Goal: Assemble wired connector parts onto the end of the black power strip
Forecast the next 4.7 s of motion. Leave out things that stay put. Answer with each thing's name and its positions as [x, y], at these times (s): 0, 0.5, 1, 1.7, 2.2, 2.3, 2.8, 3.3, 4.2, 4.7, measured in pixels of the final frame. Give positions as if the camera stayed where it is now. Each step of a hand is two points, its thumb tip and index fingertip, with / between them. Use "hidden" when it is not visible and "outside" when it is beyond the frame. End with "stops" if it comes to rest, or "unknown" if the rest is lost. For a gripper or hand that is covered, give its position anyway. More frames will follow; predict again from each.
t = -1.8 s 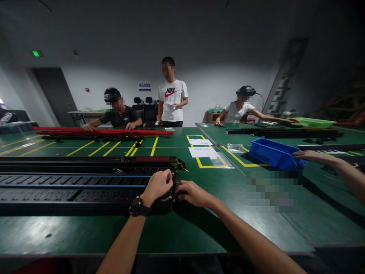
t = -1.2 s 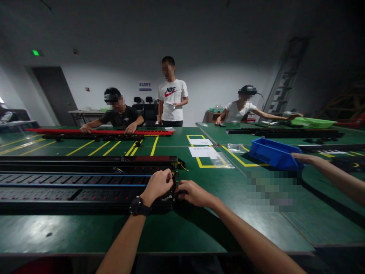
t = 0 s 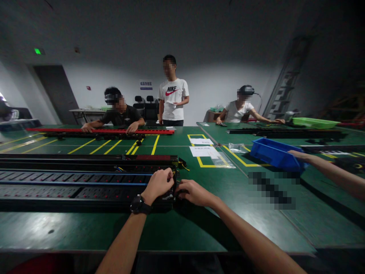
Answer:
left hand: [170, 179]/[172, 179] [170, 179]/[172, 179] [170, 179]/[172, 179] [171, 179]/[172, 179] [171, 179]/[172, 179] [171, 179]/[172, 179] [171, 178]/[172, 179] [177, 200]/[173, 197] stops
right hand: [181, 196]/[174, 195] [181, 196]/[174, 195] [181, 195]/[174, 195] [182, 196]/[175, 196] [182, 196]/[175, 196] [181, 195]/[174, 196] [185, 193]/[179, 192] stops

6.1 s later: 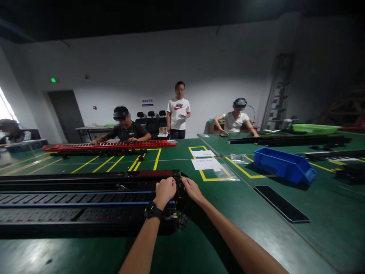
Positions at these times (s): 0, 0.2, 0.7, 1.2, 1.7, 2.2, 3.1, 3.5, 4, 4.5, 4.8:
right hand: [183, 177]/[180, 183] [184, 176]/[180, 183] [182, 177]/[178, 184] [177, 180]/[178, 183] [178, 180]/[178, 187] [178, 180]/[179, 187] [180, 181]/[182, 189] [180, 180]/[181, 189] [179, 180]/[182, 191] [178, 179]/[178, 189] [177, 180]/[177, 187]

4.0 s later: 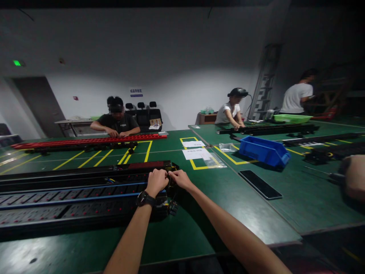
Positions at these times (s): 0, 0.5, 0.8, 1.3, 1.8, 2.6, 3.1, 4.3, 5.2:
small black plastic cover: hidden hidden hidden hidden hidden [172, 178] [173, 177] [197, 171] [198, 171]
right hand: [169, 172]/[173, 182] [168, 171]/[169, 180] [168, 171]/[168, 178] [171, 173]/[173, 177] [174, 172]/[174, 176] [171, 175]/[169, 175] [171, 174]/[170, 174] [195, 171]/[202, 169] [176, 174]/[174, 171]

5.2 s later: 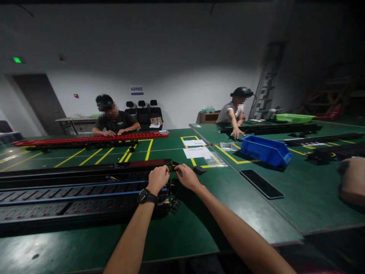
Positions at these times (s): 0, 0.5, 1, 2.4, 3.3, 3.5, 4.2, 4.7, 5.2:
right hand: [177, 172]/[174, 170] [174, 176]/[171, 174] stops

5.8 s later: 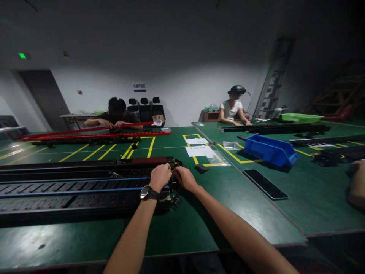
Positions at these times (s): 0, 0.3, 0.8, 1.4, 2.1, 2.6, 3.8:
black connector with yellow wires: [179, 163] [179, 163] [179, 163] [178, 162] [181, 163] [189, 164] [194, 160]
right hand: [175, 173]/[173, 174] [175, 173]/[173, 174] [174, 172]/[174, 174] [175, 169]/[172, 165] [182, 167]/[178, 161] [187, 164]/[188, 165] [183, 174]/[183, 177]

